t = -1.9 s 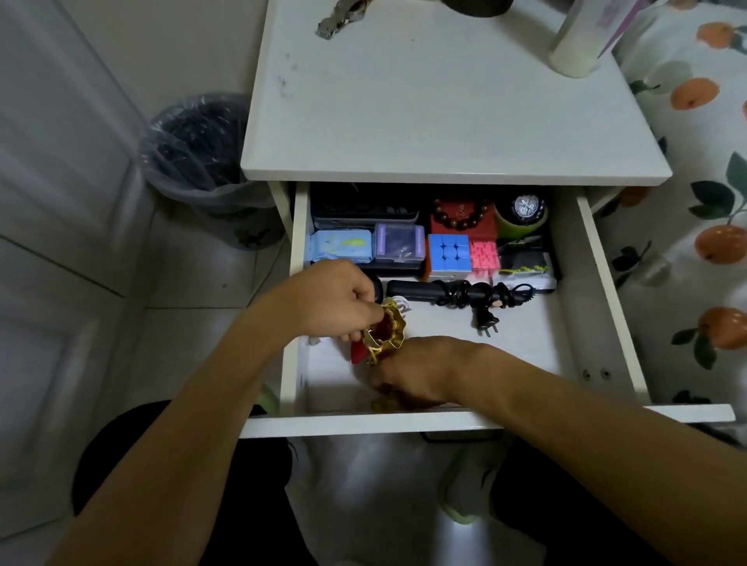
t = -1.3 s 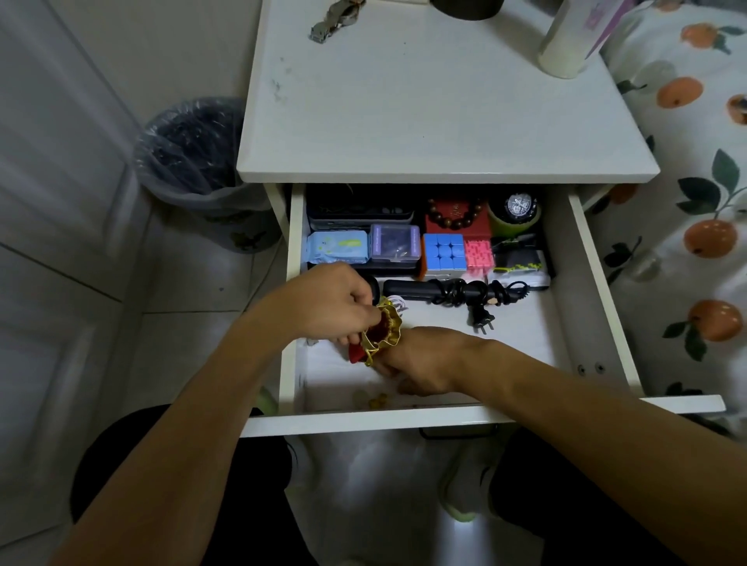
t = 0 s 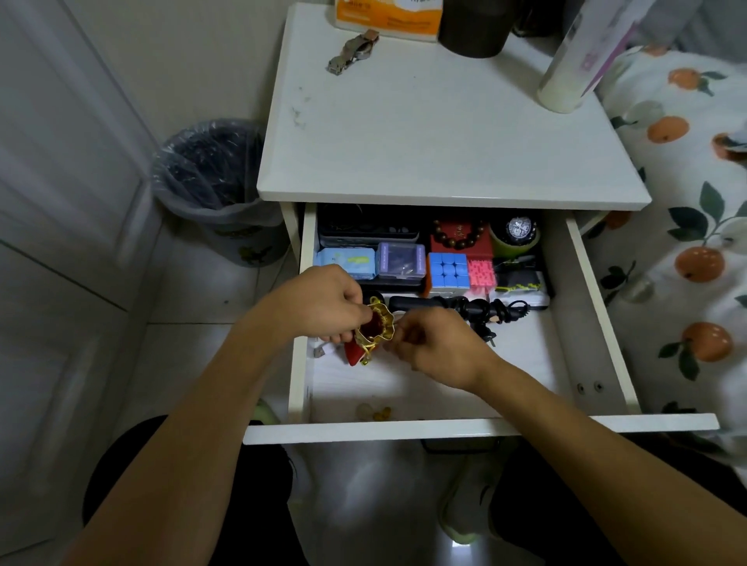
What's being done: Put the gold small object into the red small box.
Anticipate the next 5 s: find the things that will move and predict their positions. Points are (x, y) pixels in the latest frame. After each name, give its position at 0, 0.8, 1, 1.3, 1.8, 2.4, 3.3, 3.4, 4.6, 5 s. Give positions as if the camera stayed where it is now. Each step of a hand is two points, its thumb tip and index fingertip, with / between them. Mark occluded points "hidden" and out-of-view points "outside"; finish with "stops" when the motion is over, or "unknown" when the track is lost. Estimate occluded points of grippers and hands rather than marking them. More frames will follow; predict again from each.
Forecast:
red drawstring pouch with gold trim: (368, 334) (355, 348) (350, 349) (349, 350) (357, 342) (364, 355) (393, 353) (397, 353) (330, 333) (329, 334)
left hand: (361, 309)/(354, 325) (342, 320)/(333, 336) (342, 320)/(329, 336) (344, 318)/(328, 334) (349, 321)/(342, 337) (364, 331)/(359, 345) (390, 331)/(382, 348) (391, 330)/(380, 346) (321, 306)/(315, 326) (318, 307)/(312, 326)
right hand: (392, 344)/(396, 349) (378, 383)/(366, 381) (368, 409)/(361, 393) (355, 405)/(346, 397) (366, 402)/(363, 395) (378, 333)/(377, 334) (394, 407)/(408, 410) (401, 399)/(413, 397) (343, 401)/(342, 405) (372, 378)/(366, 369)

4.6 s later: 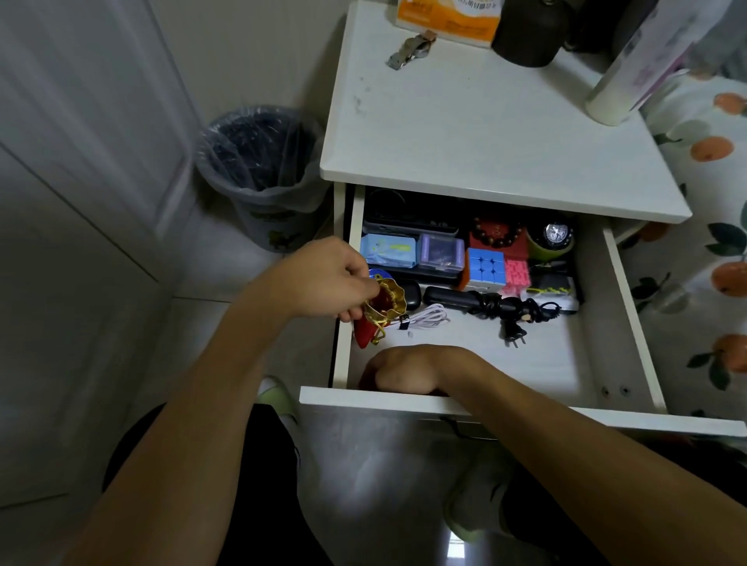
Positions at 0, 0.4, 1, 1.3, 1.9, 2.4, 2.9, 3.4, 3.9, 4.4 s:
red drawstring pouch with gold trim: (377, 310) (376, 312) (397, 314) (392, 310) (371, 312) (370, 309) (373, 308) (374, 308) (377, 310) (378, 314)
left hand: (370, 284)/(362, 302) (368, 284)/(360, 302) (392, 288)/(385, 305) (383, 285)/(375, 302) (360, 285)/(354, 304) (358, 284)/(353, 303) (360, 284)/(357, 301) (363, 285)/(361, 302) (364, 288)/(360, 305) (366, 290)/(363, 308)
right hand: (379, 379)/(374, 385) (407, 360)/(399, 353) (406, 376)/(390, 371) (409, 373)/(400, 376) (373, 373)/(370, 375) (375, 377)/(366, 382) (352, 381)/(357, 381) (349, 380)/(338, 376) (359, 378)/(349, 384) (365, 382)/(361, 385)

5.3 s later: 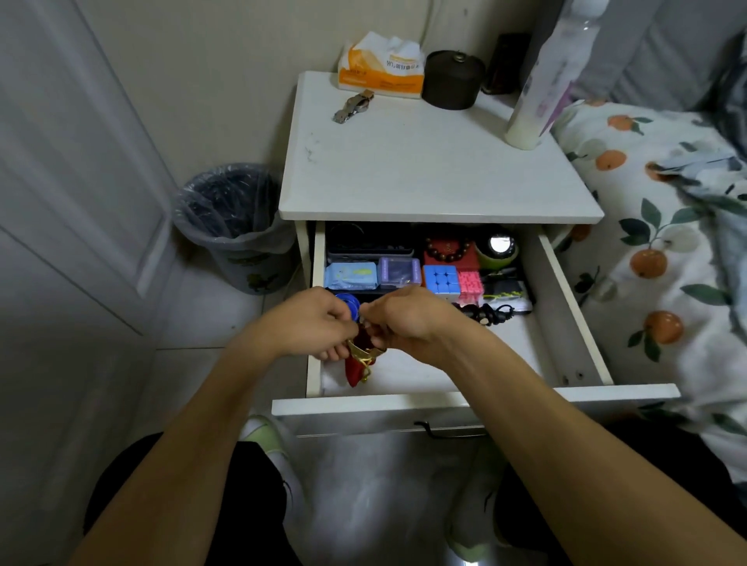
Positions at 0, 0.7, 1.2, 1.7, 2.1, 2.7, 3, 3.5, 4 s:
red drawstring pouch with gold trim: (357, 359) (349, 369) (355, 365) (367, 363) (356, 341) (426, 341) (421, 338) (418, 338) (385, 335)
left hand: (351, 328)/(346, 344) (351, 331)/(354, 347) (354, 330)/(357, 347) (359, 329)/(364, 347) (352, 315)/(345, 334) (418, 316)/(415, 330) (408, 318)/(408, 334) (406, 319)/(408, 334) (371, 318)/(374, 332)
right hand: (361, 312)/(361, 320) (372, 327)/(370, 326) (379, 326)/(372, 321) (391, 322)/(366, 319) (420, 328)/(408, 336) (490, 360)/(481, 338) (460, 379)/(446, 374) (473, 358)/(455, 337) (420, 383)/(408, 387)

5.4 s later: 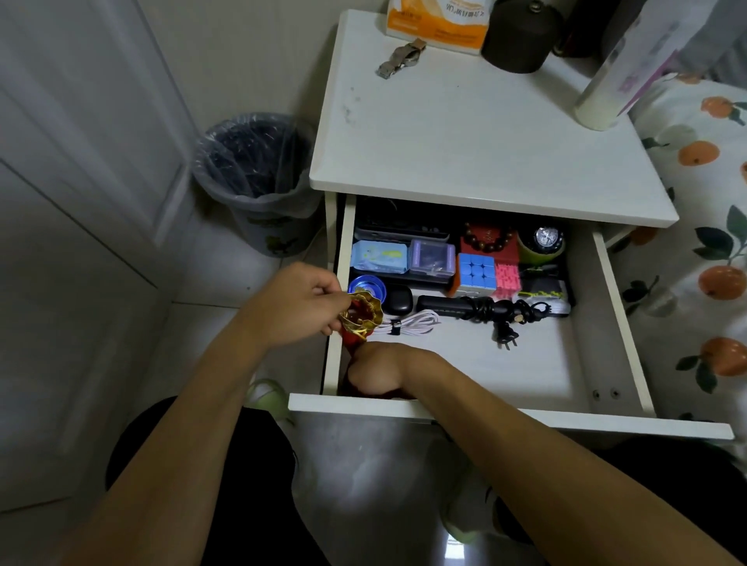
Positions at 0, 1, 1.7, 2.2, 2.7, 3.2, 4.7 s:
red drawstring pouch with gold trim: (360, 319) (353, 316) (359, 315) (365, 318) (366, 319) (403, 356) (522, 351)
left hand: (342, 297)/(343, 314) (334, 295)/(337, 311) (343, 292)/(346, 310) (350, 293)/(353, 311) (351, 296)/(354, 314) (391, 330)/(395, 346) (504, 329)/(511, 347)
right hand: (354, 369)/(351, 367) (346, 381)/(345, 379) (342, 386)/(341, 380) (343, 386)/(336, 394) (349, 386)/(341, 393) (423, 328)/(427, 346) (558, 347)/(556, 338)

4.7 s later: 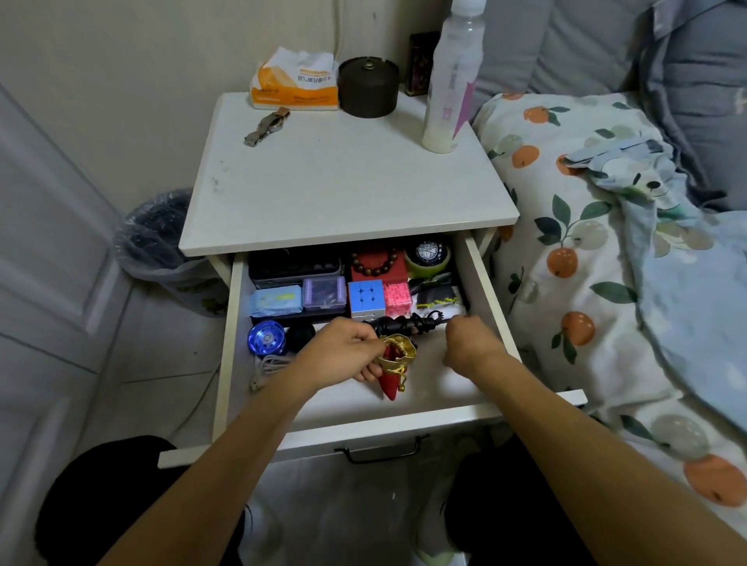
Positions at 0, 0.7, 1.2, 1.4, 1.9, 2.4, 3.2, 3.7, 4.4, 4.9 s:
red drawstring pouch with gold trim: (394, 363) (392, 363) (404, 350) (405, 351) (392, 353) (371, 368) (274, 366) (245, 365) (319, 361) (373, 351)
left hand: (378, 346)/(382, 362) (374, 348)/(382, 362) (388, 336)/(396, 349) (390, 336)/(397, 350) (378, 336)/(385, 349) (363, 354)/(365, 365) (256, 357)/(261, 370) (227, 355)/(232, 366) (303, 356)/(309, 363) (358, 338)/(357, 332)
right hand: (451, 350)/(451, 342) (441, 366)/(440, 351) (475, 350)/(465, 339) (461, 362)/(458, 343) (440, 358)/(425, 344) (389, 344)/(384, 346) (366, 411)/(376, 414) (267, 432)/(256, 440) (313, 382)/(312, 355) (378, 341)/(382, 347)

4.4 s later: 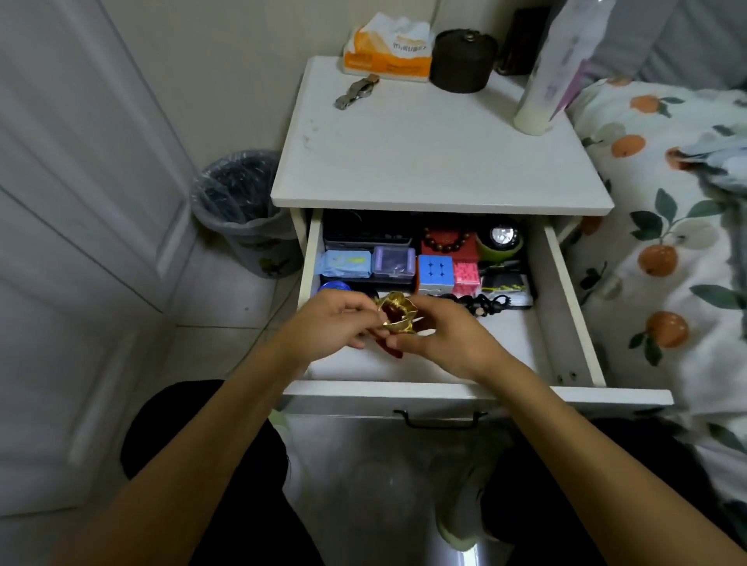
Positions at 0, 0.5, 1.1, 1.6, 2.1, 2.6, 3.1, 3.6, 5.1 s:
red drawstring pouch with gold trim: (396, 323) (445, 323) (453, 320) (464, 340) (469, 315) (518, 270) (516, 277) (520, 285) hidden
white nightstand drawer: (441, 323) (441, 323) (441, 323) (441, 323) (441, 323) (441, 323) (441, 323) (441, 323) (435, 278)
left hand: (381, 315)/(388, 323) (432, 308)/(430, 302) (405, 293)/(403, 302) (458, 332)/(451, 303) (460, 305)/(460, 304) (526, 249)/(516, 250) (500, 276)/(519, 258) (492, 274)/(510, 273) (374, 298)/(389, 279)
right hand: (387, 342)/(386, 318) (451, 315)/(456, 321) (506, 315)/(507, 338) (494, 296)/(486, 313) (506, 303)/(504, 303) (575, 306)/(570, 296) (575, 304)/(562, 290) (548, 303)/(535, 295) (472, 305)/(472, 305)

